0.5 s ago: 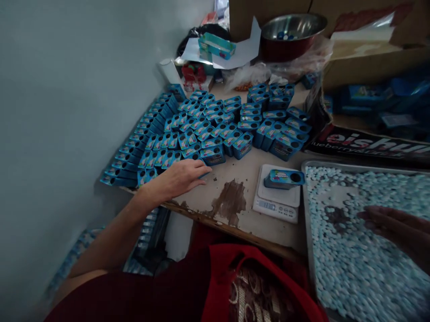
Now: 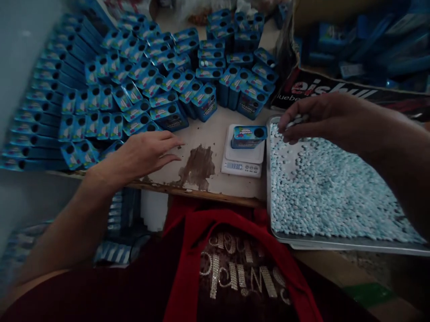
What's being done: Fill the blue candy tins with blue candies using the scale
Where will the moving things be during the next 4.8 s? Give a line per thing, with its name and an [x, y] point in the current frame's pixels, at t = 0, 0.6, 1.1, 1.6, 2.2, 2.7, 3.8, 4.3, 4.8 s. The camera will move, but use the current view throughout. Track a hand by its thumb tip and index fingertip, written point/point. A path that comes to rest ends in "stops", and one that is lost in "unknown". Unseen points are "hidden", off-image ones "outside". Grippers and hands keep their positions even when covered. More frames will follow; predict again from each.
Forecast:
blue candy tin: [248, 137] [248, 137] [248, 137] [248, 137] [248, 137] [309, 151] [250, 138] [258, 140] [251, 138]
handful of pale blue candies: hidden hidden hidden hidden [323, 163] [374, 149] [298, 139] [309, 153] hidden
left hand: [178, 152]/[183, 144] [210, 146]/[216, 135] [207, 142]/[214, 133] [199, 141]/[204, 135] [238, 148]/[239, 115] [300, 158]/[314, 145] [244, 137]/[237, 117] [276, 138]/[285, 124] [259, 139]/[259, 136]
right hand: [279, 136]/[279, 129] [267, 128]/[259, 131] [250, 131]/[251, 134] [290, 158]/[289, 148] [327, 151]/[319, 162] outside/[381, 141] [289, 124]/[290, 127] [301, 138]/[307, 136] [260, 130]/[282, 123]

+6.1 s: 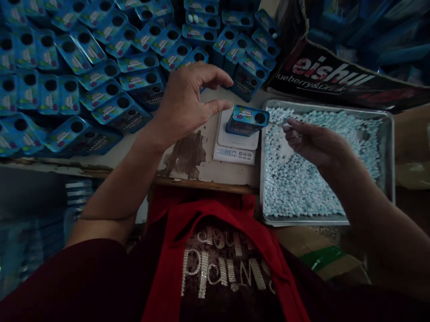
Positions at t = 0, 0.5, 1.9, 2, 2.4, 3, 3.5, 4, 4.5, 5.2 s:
blue candy tin: [247, 121] [247, 121] [247, 121] [247, 121] [243, 122] [284, 127] [246, 124] [246, 121] [291, 139] [246, 123]
left hand: [241, 112]/[234, 89] [236, 125]/[236, 97] [220, 119]/[227, 93] [216, 120]/[219, 93] [246, 136]/[243, 111] [272, 132]/[280, 121] [247, 137]/[238, 102] [242, 135]/[239, 107] [279, 136]/[297, 131] [229, 124]/[216, 100]

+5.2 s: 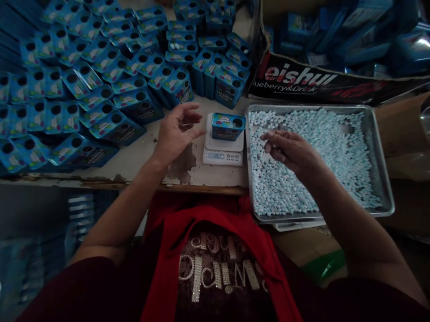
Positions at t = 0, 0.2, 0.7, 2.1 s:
left hand: [211, 129]/[199, 109] [181, 121]/[166, 109] [179, 133]/[164, 116] [180, 141]/[174, 123]
right hand: [259, 135]/[262, 138] [251, 139]/[254, 137] [252, 119]/[241, 118] [248, 115]/[242, 118]

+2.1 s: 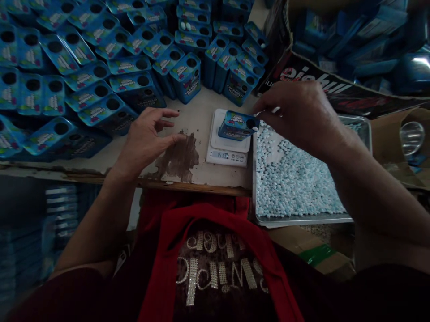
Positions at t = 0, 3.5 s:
left hand: [183, 137]/[178, 116] [109, 39]/[111, 9]
right hand: [261, 117]/[255, 119] [266, 155]/[269, 147]

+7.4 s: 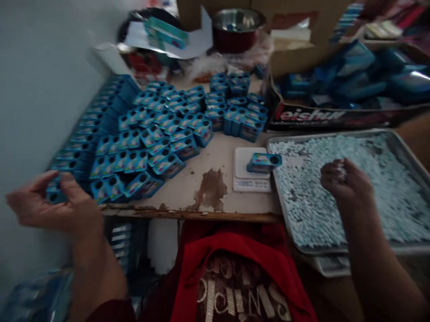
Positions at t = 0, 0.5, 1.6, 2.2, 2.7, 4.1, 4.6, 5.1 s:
left hand: [73, 178]/[59, 170] [217, 160]/[215, 150] [222, 169]/[223, 161] [249, 155]/[246, 152] [255, 160]/[259, 159] [245, 159]/[242, 148] [250, 172]/[246, 145] [241, 171]/[231, 150]
right hand: [344, 154]/[347, 161] [320, 136]/[324, 152] [304, 112]/[286, 140] [313, 174]/[312, 174] [298, 165]/[301, 165] [310, 172]/[316, 174] [268, 161]/[267, 163] [288, 192]/[281, 173]

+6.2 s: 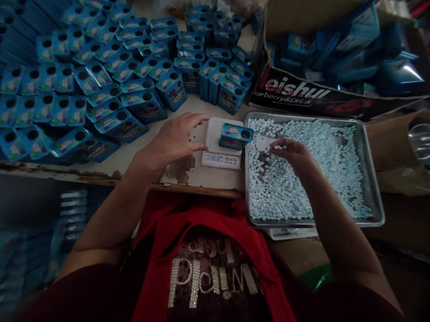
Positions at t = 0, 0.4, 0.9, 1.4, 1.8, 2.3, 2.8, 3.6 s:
blue candy tin: [235, 137] [235, 137] [235, 137] [235, 137] [237, 136] [185, 125] outside outside
handful of pale blue candies: [282, 147] [277, 133] hidden hidden hidden hidden hidden hidden
left hand: [213, 146]/[211, 121] [202, 145]/[204, 117] [198, 145]/[197, 118] [201, 129]/[200, 110] [232, 141]/[242, 114] [180, 128]/[195, 118] outside outside
right hand: [270, 153]/[273, 148] [277, 131]/[271, 126] [243, 133]/[244, 132] [310, 110]/[325, 127] [298, 162]/[302, 163] unknown

